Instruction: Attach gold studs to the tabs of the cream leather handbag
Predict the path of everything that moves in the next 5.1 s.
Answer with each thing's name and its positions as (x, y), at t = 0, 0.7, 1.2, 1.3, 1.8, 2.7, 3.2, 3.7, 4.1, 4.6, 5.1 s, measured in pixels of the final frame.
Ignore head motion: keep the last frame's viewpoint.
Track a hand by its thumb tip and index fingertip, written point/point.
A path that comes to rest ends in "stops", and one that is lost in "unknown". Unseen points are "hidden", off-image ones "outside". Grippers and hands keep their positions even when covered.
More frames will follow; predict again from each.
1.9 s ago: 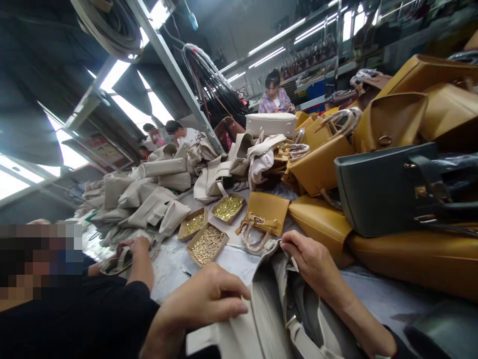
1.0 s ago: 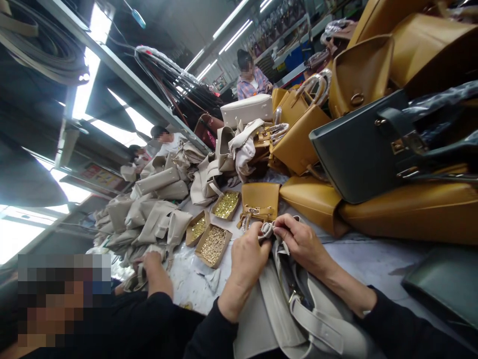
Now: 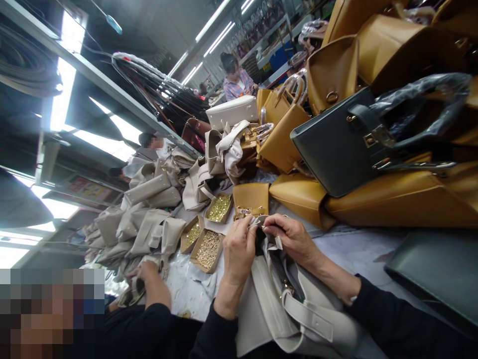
cream leather handbag: (288, 299) (285, 297) (281, 293) (280, 293) (280, 293) (280, 294) (280, 294) (281, 294) (280, 295) (284, 294) (285, 293)

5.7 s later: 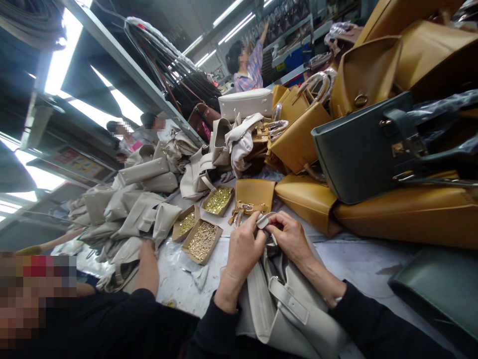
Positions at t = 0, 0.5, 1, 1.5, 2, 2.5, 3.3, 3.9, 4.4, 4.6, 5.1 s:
cream leather handbag: (282, 292) (282, 291) (281, 291) (280, 289) (277, 297) (277, 295) (271, 303) (266, 318) (268, 313) (265, 314) (261, 315)
left hand: (258, 231)/(261, 212) (258, 228)/(261, 214) (260, 229)/(263, 216) (258, 228)/(260, 216) (253, 239)/(255, 221) (253, 234)/(254, 219) (247, 241)/(248, 225) (235, 247)/(236, 230) (246, 249)/(245, 236) (243, 250)/(241, 238) (238, 254)/(240, 243)
right hand: (267, 225)/(265, 227) (267, 225)/(262, 227) (267, 226)/(265, 227) (265, 225)/(262, 228) (259, 231)/(258, 234) (260, 230)/(257, 232) (247, 234)/(251, 231) (243, 238)/(238, 239) (252, 239)/(245, 237) (243, 240)/(242, 239) (236, 244)/(233, 246)

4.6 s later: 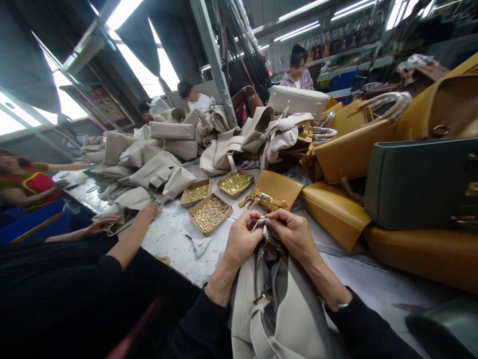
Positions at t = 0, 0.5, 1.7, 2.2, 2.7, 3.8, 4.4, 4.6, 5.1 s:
right hand: (266, 221)/(264, 221) (259, 223)/(256, 223) (270, 228)/(265, 227) (266, 231)/(264, 226) (261, 224)/(259, 223) (261, 222)/(262, 222) (259, 213)/(255, 216) (257, 212)/(256, 215) (260, 220)/(257, 216)

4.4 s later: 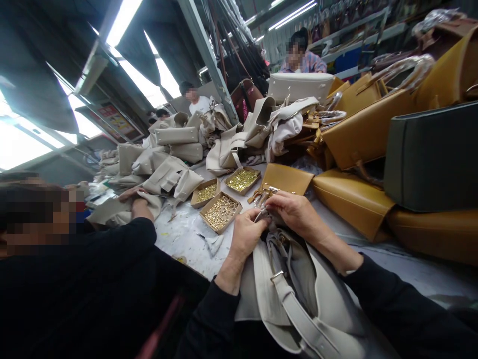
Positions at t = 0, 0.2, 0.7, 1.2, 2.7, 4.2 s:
cream leather handbag: (290, 284) (290, 282) (294, 283) (294, 285) (295, 275) (290, 269)
left hand: (270, 221)/(271, 215) (269, 221)/(270, 216) (267, 218)/(270, 213) (268, 217)/(269, 214) (276, 212)/(271, 204) (265, 212)/(265, 207)
right hand: (268, 207)/(264, 210) (266, 206)/(265, 209) (270, 213)/(266, 209) (272, 216)/(267, 210) (278, 216)/(276, 206) (272, 216)/(271, 209)

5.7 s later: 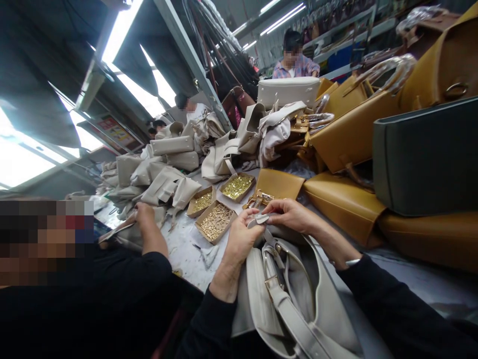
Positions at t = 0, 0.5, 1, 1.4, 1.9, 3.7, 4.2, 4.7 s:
cream leather handbag: (284, 287) (283, 281) (284, 278) (286, 277) (289, 282) hidden (277, 233) (292, 283)
thin metal screwdriver: (199, 248) (199, 248) (199, 248) (199, 248) (199, 248) (199, 248) (197, 259) (233, 192)
right hand: (263, 221)/(262, 218) (270, 220)/(268, 215) (268, 217)/(274, 215) (273, 217)/(272, 219) (270, 221)/(271, 224) (195, 259)/(200, 255) (196, 264)/(198, 262) (228, 212)/(215, 193)

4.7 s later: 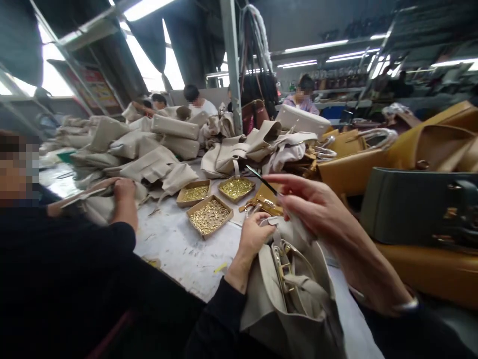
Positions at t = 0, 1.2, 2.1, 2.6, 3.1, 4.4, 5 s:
thin metal screwdriver: (267, 185) (294, 242) (294, 243) (294, 243) (292, 243) (289, 247) (284, 241)
left hand: (276, 220)/(272, 216) (278, 227)/(276, 217) (279, 229)/(276, 218) (278, 226)/(278, 217) (276, 223)/(274, 218) (275, 222)/(272, 218) (273, 222)/(271, 219)
right hand: (275, 200)/(260, 181) (299, 243)/(285, 232) (302, 247)/(288, 236) (302, 247)/(288, 236) (302, 247)/(288, 238) (301, 251)/(286, 244) (296, 252)/(283, 241)

